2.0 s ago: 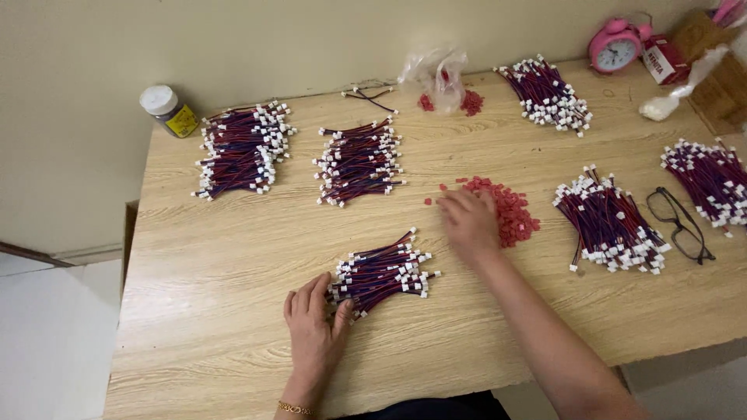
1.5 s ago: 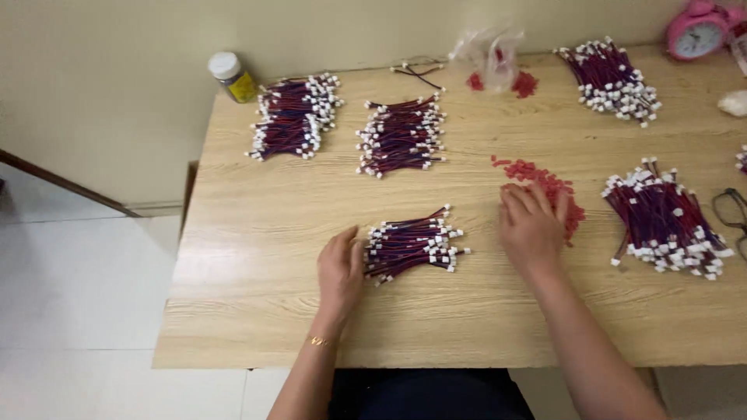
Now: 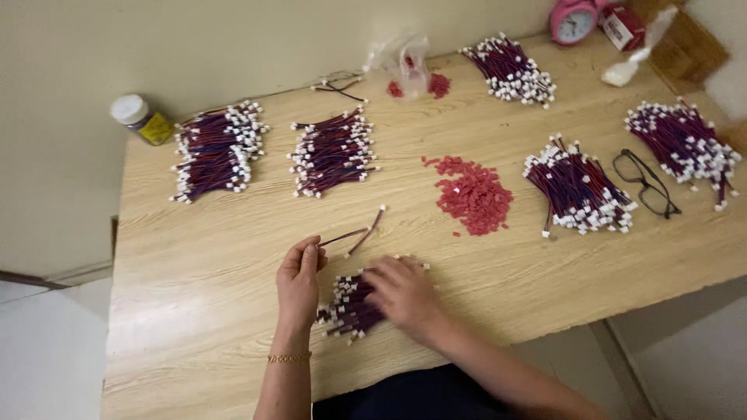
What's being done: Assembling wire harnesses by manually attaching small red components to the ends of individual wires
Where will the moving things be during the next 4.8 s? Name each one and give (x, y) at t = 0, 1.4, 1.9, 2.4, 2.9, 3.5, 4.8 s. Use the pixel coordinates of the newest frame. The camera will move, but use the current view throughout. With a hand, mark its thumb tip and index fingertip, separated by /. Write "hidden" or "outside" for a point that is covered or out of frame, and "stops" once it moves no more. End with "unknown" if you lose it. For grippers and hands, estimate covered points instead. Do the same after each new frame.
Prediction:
bundle of red and blue wires with white connectors: (368, 300) (327, 325) stops
single red and blue wire with white connectors: (338, 238) (345, 249) (355, 252) (368, 229) (375, 226) (352, 275) (364, 341)
left hand: (309, 248)/(317, 240) (330, 248)/(335, 239) (329, 252)/(324, 239) (386, 273)/(368, 248) (379, 268)/(369, 259) (344, 270)/(338, 255) (360, 342)/(356, 327)
right hand: (366, 295)/(369, 271) (354, 256)/(348, 243) (361, 254)/(356, 246) (364, 229)/(366, 219) (379, 228)/(379, 219) (351, 278)/(345, 270) (366, 348)/(364, 337)

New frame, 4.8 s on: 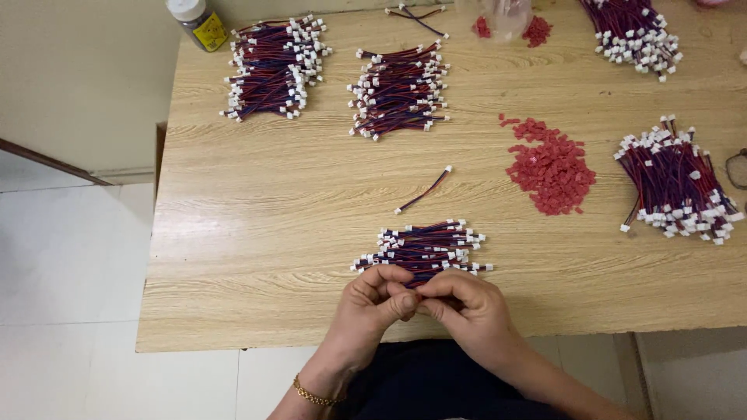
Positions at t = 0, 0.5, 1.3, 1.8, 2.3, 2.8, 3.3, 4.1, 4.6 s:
bundle of red and blue wires with white connectors: (425, 250) (425, 250) (435, 252) (418, 245) (408, 228) (423, 206) (416, 213) stops
single red and blue wire with white connectors: (418, 297) (417, 304) (513, 203) (550, 188) (550, 188) (540, 184) (496, 144) (415, 134) (415, 134)
single red and blue wire with white connectors: (425, 192) (425, 192) (425, 192) (426, 184) (430, 201) (451, 228) (451, 228) (422, 221) (422, 223)
left hand: (413, 297)/(409, 281) (415, 311)/(413, 287) (426, 288)/(418, 249) (412, 279)/(417, 262) (421, 231)/(390, 208) (423, 230)/(422, 184) (421, 249)/(412, 244) (411, 234)/(412, 228) (387, 220)/(394, 214)
right hand: (419, 305)/(419, 294) (423, 315)/(415, 307) (496, 206)/(491, 202) (452, 177)/(430, 168) (426, 238)/(426, 231) (524, 189)/(533, 180) (481, 144)/(477, 143) (522, 166)/(522, 162) (509, 166)/(515, 167)

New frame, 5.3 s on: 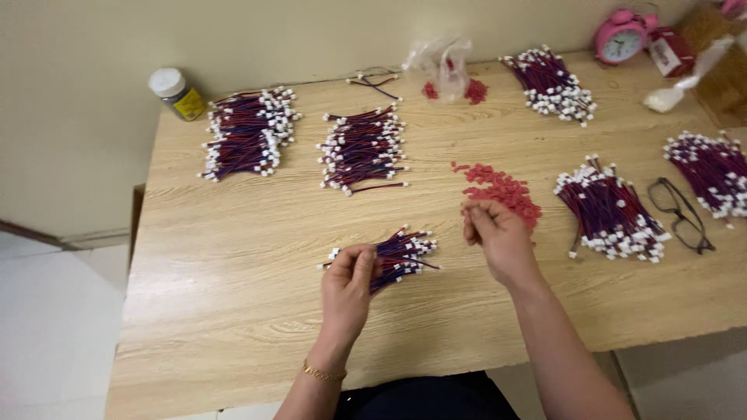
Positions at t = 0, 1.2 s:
single red and blue wire with white connectors: (405, 258) (418, 242)
small red component: (466, 208) (396, 257)
right hand: (474, 210)/(465, 207) (399, 264)/(397, 248)

